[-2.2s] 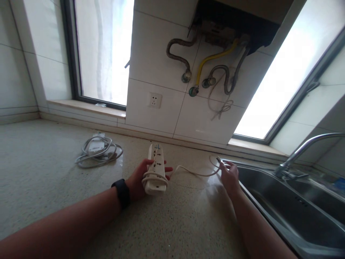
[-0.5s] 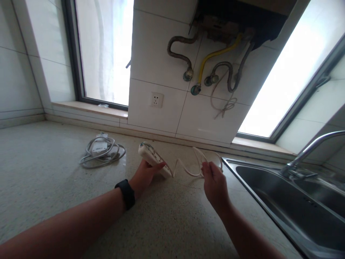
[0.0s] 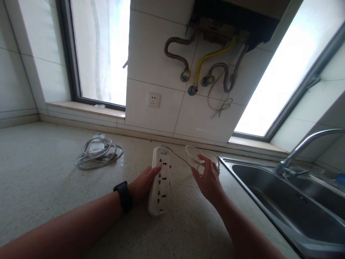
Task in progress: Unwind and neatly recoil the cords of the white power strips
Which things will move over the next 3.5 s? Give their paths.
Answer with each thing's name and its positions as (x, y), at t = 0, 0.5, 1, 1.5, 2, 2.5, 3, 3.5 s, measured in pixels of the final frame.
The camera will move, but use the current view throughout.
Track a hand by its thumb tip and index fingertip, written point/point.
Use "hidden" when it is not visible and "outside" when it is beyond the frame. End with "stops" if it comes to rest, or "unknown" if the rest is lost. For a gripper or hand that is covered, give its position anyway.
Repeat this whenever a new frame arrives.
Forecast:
white power strip with cream cord: (161, 180) (161, 178) (160, 165) (156, 162) (149, 162) (153, 166) (150, 181) (162, 183)
left hand: (162, 165)/(169, 169) (162, 163)/(167, 172) (165, 163)/(161, 160) (165, 165)/(165, 161) (168, 164)/(159, 155) (161, 155)/(170, 168) (165, 158)/(179, 174) (171, 168)/(187, 183)
right hand: (195, 168)/(201, 158) (204, 171)/(204, 173) (193, 171)/(201, 182) (189, 189)/(197, 205) (204, 203)/(216, 238) (177, 227)/(181, 215) (181, 208)/(190, 195) (177, 191)/(175, 175)

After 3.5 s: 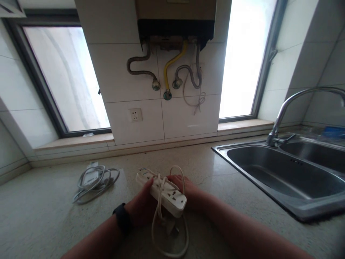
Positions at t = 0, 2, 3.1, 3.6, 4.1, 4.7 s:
white power strip with cream cord: (161, 191) (99, 167) stops
left hand: (155, 178)/(175, 187) (88, 242)/(93, 224) outside outside outside outside
right hand: (169, 196)/(166, 181) (179, 183)/(176, 184) outside/(188, 233) unknown

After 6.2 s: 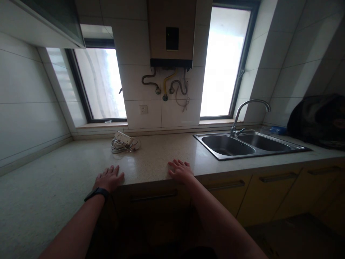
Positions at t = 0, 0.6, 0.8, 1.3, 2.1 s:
right hand: (169, 171)/(169, 162) (169, 171)/(169, 162) (169, 171)/(169, 162) (169, 171)/(169, 162) (167, 159)/(166, 153)

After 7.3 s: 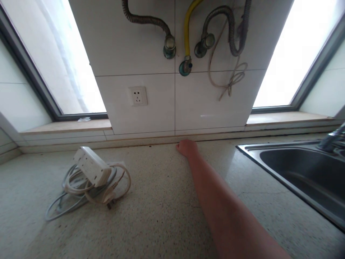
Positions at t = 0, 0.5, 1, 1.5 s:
right hand: (178, 145)/(181, 147) (180, 145)/(181, 147) (177, 153)/(186, 142) (182, 209)/(194, 179)

